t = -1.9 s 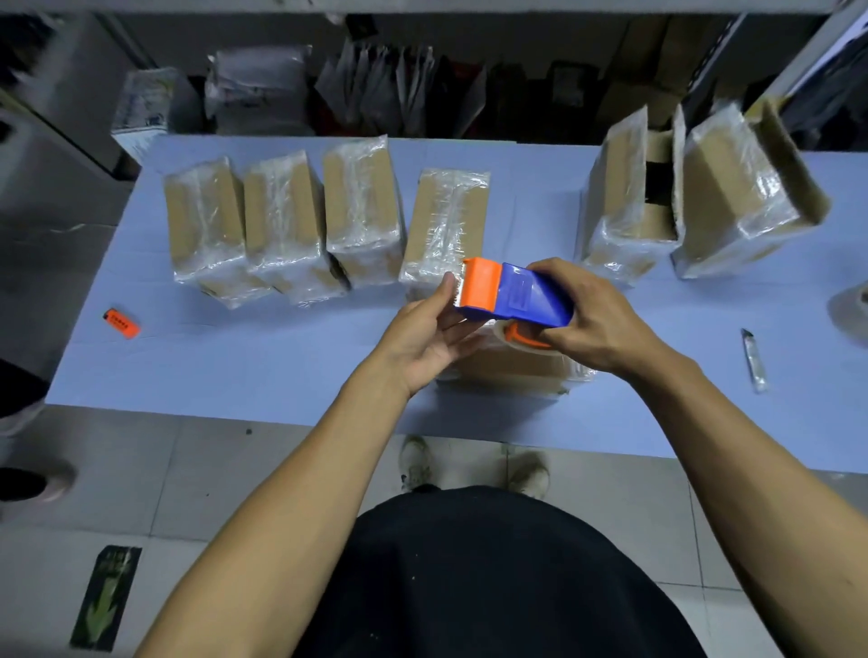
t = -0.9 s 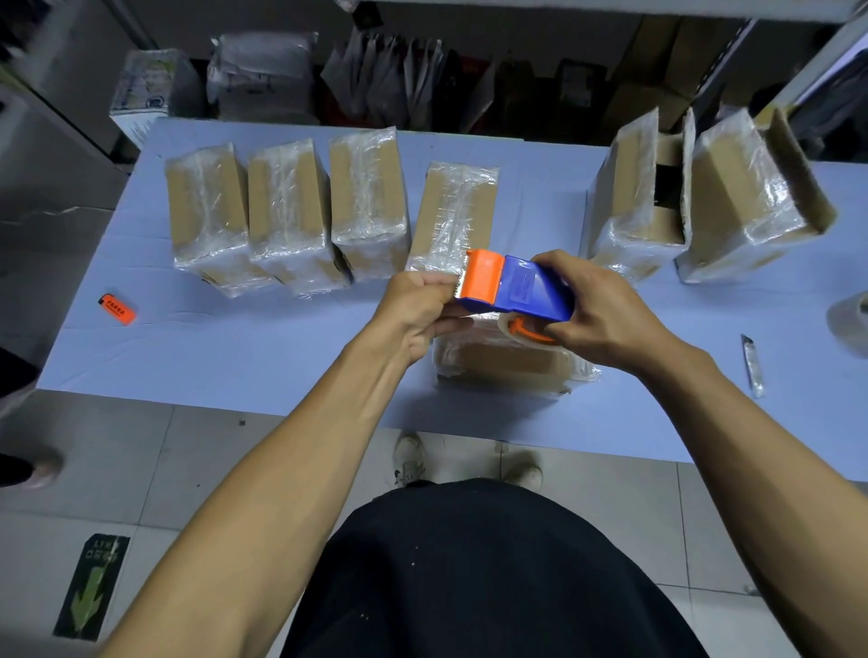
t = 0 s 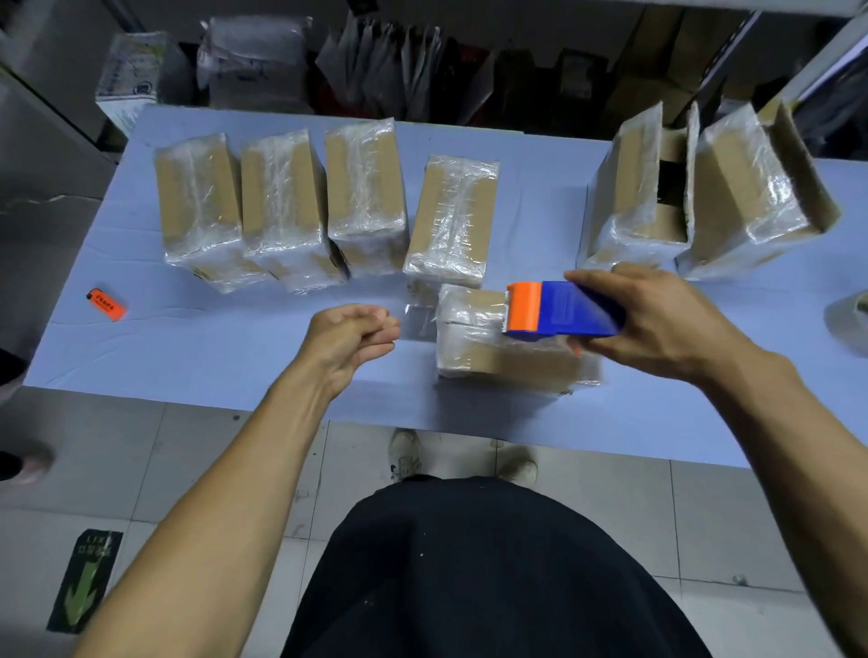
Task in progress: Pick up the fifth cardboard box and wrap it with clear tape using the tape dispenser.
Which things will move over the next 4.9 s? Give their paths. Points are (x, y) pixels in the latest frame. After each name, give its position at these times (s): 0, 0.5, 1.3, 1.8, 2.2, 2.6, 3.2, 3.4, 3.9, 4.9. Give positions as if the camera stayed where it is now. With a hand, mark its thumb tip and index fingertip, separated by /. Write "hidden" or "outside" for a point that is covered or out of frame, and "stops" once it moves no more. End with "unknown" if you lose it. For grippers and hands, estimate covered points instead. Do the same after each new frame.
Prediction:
blue and orange tape dispenser: (559, 308) (549, 310) (552, 306) (646, 361) (596, 369) (604, 382) (588, 364) (613, 325) (627, 298) (625, 304)
taped cardboard box: (510, 345) (507, 339) (525, 335) (530, 334) (522, 336) (517, 331) (512, 355) (531, 394) (548, 411) (548, 411)
left hand: (378, 320)/(382, 319) (443, 335)/(438, 331) (451, 295)/(451, 325) (437, 295)/(435, 329) (462, 302)/(462, 273) (551, 350)/(547, 307) (559, 343)/(544, 301) (549, 326)/(530, 316) (562, 259)/(571, 280) (561, 284)/(573, 305)
right hand: (576, 338)/(570, 274) (562, 334)/(562, 275) (562, 324)/(559, 267) (649, 388)/(658, 351) (602, 397)/(612, 362) (612, 410)/(624, 379) (615, 384)/(617, 358) (606, 350)/(629, 330) (635, 330)/(648, 282) (626, 338)/(638, 283)

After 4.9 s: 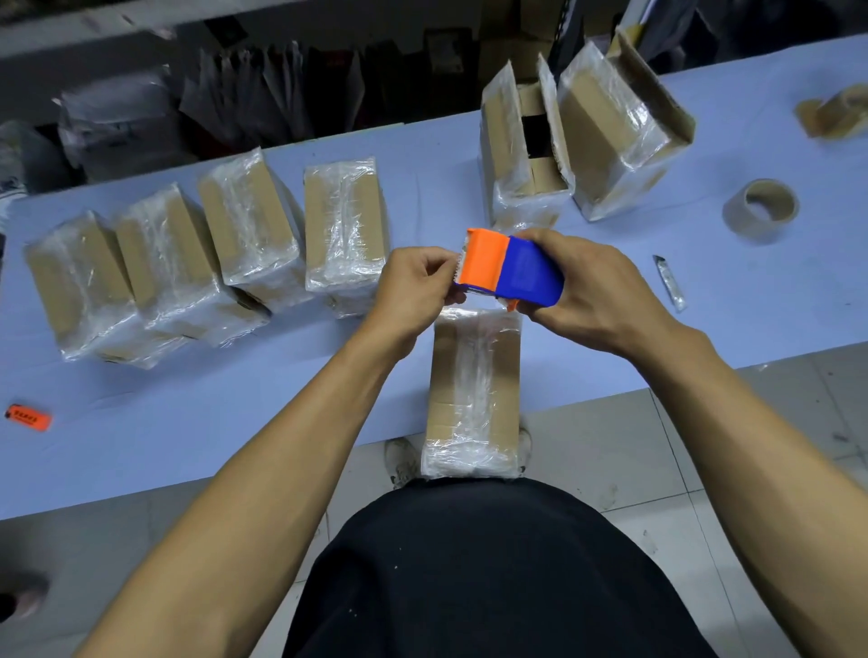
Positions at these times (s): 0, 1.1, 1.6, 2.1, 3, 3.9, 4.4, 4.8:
blue and orange tape dispenser: (510, 269) (557, 313) (591, 332) (536, 338) (529, 289) stops
taped cardboard box: (473, 393) (467, 388) (464, 387) (470, 390) (468, 321) (474, 324) (458, 355) (434, 343)
left hand: (450, 266)/(466, 283) (438, 328)/(441, 341) (468, 301)/(463, 316) (471, 304)/(464, 310) (430, 260)/(438, 256) (442, 271)/(433, 255) (394, 329)/(387, 346) (400, 340)/(373, 346)
right hand: (520, 301)/(515, 245) (551, 339)/(566, 309) (591, 359)/(599, 325) (559, 352)/(554, 327) (494, 248)/(490, 261) (485, 241)/(502, 227) (504, 339)/(529, 338) (495, 311)/(508, 298)

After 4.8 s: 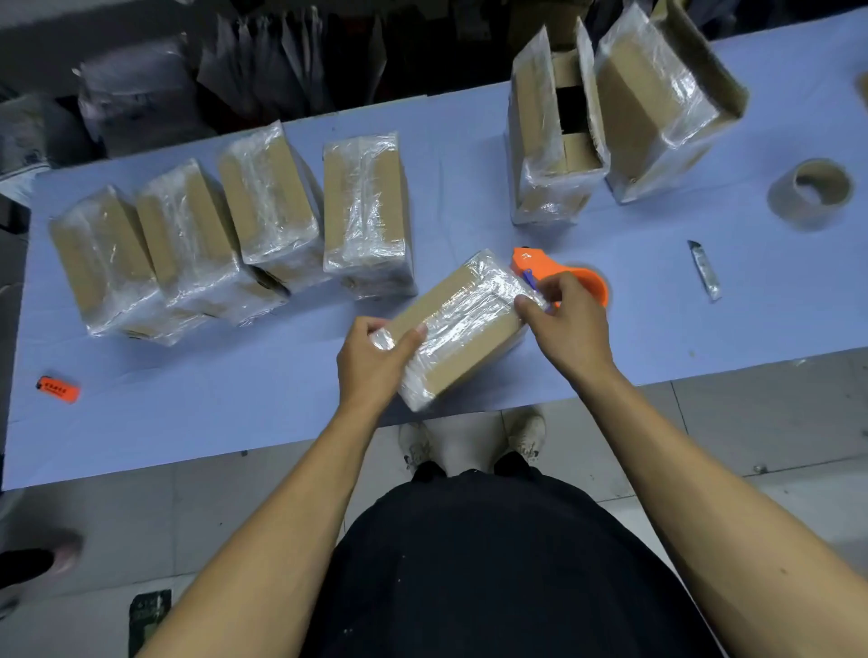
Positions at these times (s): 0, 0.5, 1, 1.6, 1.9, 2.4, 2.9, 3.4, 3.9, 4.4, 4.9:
blue and orange tape dispenser: (553, 277) (551, 279) (558, 245) (531, 207) (496, 236) (567, 258) (563, 279) (563, 287) (562, 290) (594, 305) (540, 286)
taped cardboard box: (457, 330) (474, 349) (475, 361) stops
left hand: (422, 326)/(393, 331) (468, 298)/(438, 266) (459, 308)/(437, 288) (468, 186)/(480, 210) (436, 227)/(448, 247) (378, 265)/(387, 271) (421, 292)/(420, 293) (430, 294)/(410, 300) (406, 265)/(431, 284) (452, 274)/(459, 289) (454, 276)/(459, 283)
right hand: (521, 298)/(535, 284) (554, 287)/(561, 271) (545, 282)/(579, 249) (522, 252)/(544, 191) (508, 269)/(509, 215) (569, 289)/(579, 250) (562, 308)/(574, 274) (554, 313)/(571, 286) (553, 318)/(569, 291) (587, 331)/(599, 300) (564, 309)/(559, 274)

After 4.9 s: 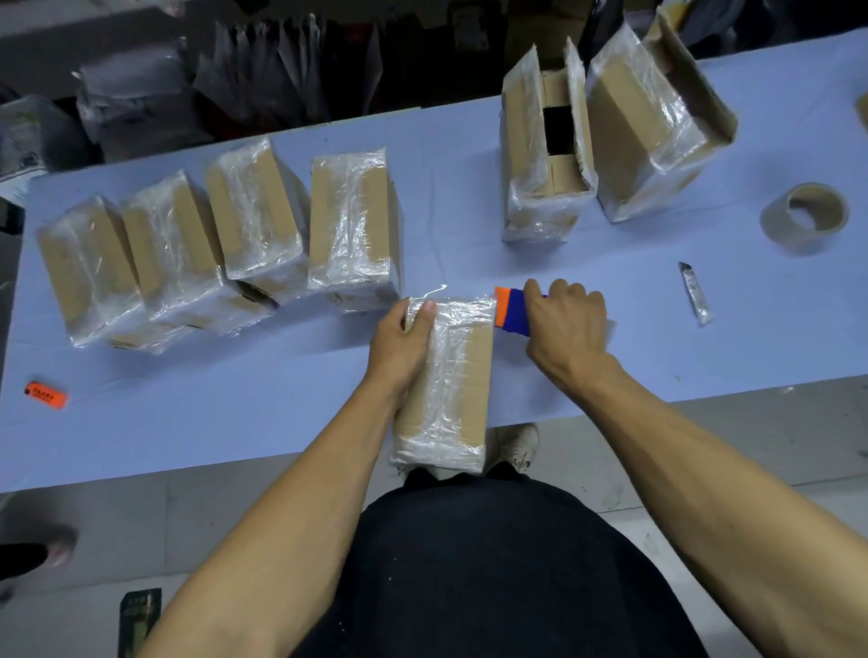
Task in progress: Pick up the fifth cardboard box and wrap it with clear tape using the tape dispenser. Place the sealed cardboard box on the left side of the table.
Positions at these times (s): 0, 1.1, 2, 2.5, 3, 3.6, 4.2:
blue and orange tape dispenser: (519, 311) (539, 304) stops
taped cardboard box: (446, 384) (459, 345) (454, 281) (442, 209) (423, 178) stops
left hand: (433, 299)/(439, 305) (418, 291)/(424, 294) (444, 307)/(426, 284) (430, 242)/(397, 226) (409, 210)/(404, 191) (546, 177)/(539, 167) (570, 159)/(518, 152)
right hand: (545, 333)/(541, 297) (499, 263)/(498, 294) (474, 322)/(487, 291) (462, 241)/(477, 231) (447, 215)/(475, 206) (606, 149)/(581, 164) (569, 151)/(566, 156)

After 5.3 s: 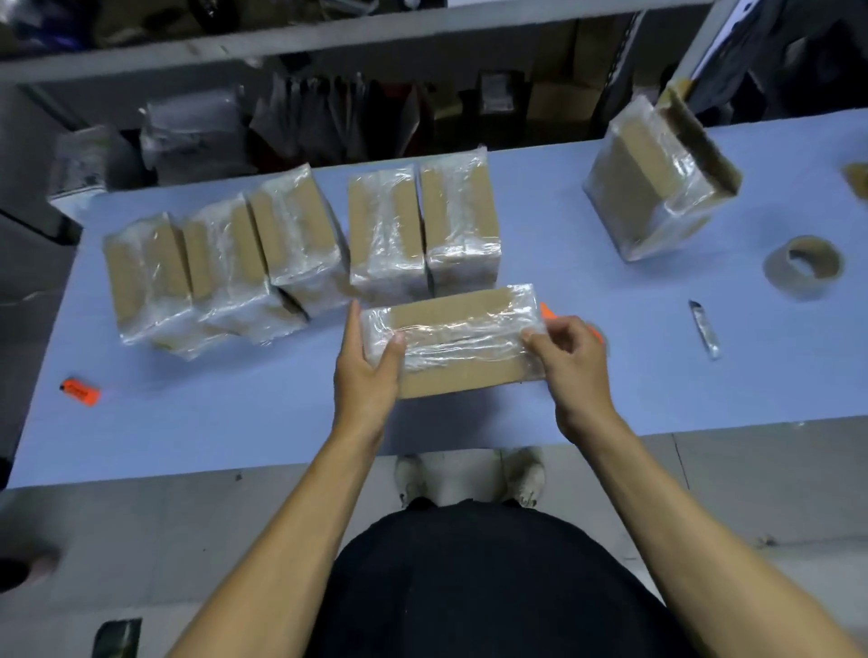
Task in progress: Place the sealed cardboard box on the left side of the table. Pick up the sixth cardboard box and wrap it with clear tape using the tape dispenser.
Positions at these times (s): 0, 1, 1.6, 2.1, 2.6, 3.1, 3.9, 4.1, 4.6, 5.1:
blue and orange tape dispenser: (551, 315) (575, 292) (488, 278) (490, 282) (489, 305) (492, 302) (530, 307) (586, 319) (570, 351) (569, 356)
taped cardboard box: (454, 342) (467, 344) (491, 346) (491, 346) (491, 346) (490, 343) (502, 340) (500, 332) (457, 337) (465, 332)
left hand: (399, 333)/(357, 299) (421, 329)/(384, 298) (412, 296)/(395, 284) (439, 275)/(444, 278) (389, 335)/(394, 342) (408, 318)/(424, 324) (434, 302)/(438, 339) (429, 298)/(430, 334) (380, 308)/(379, 309) (511, 334)/(493, 290)
right hand: (525, 332)/(531, 336) (567, 316)/(597, 300) (492, 308)/(495, 265) (497, 310)/(497, 266) (503, 328)/(498, 292) (507, 320)/(496, 286) (538, 330)/(529, 276) (597, 344)/(586, 292) (570, 378)/(575, 342) (569, 387)/(576, 355)

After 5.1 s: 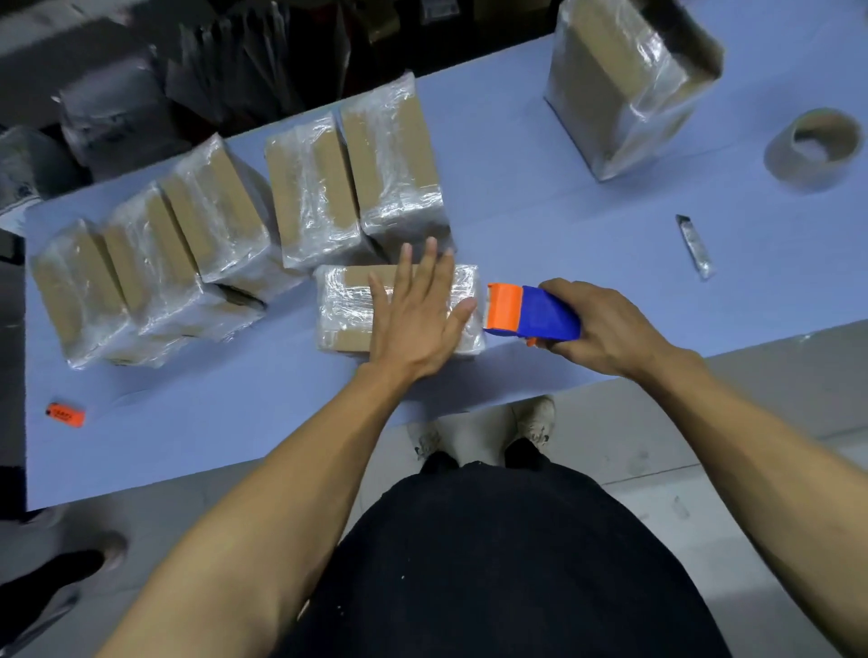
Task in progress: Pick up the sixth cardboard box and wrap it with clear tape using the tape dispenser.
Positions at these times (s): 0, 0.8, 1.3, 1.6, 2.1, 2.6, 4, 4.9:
blue and orange tape dispenser: (532, 312) (505, 307) (534, 259) (521, 250) (506, 244) (498, 252) (556, 285) (544, 264)
taped cardboard box: (399, 311) (401, 311) (443, 379) (466, 383) (469, 385) (469, 385) (467, 374) (467, 375)
left hand: (465, 296)/(442, 249) (478, 290)/(465, 254) (418, 286)/(422, 310) (444, 288)/(439, 310) (431, 213)/(457, 238) (433, 242)/(444, 261) (452, 296)/(446, 307) (455, 288)/(437, 289)
right hand: (536, 345)/(541, 307) (527, 313)/(519, 295) (547, 290)/(558, 260) (528, 283)/(541, 240) (508, 282)/(516, 215) (506, 292)/(506, 217) (554, 316)/(563, 277) (571, 306)/(568, 244)

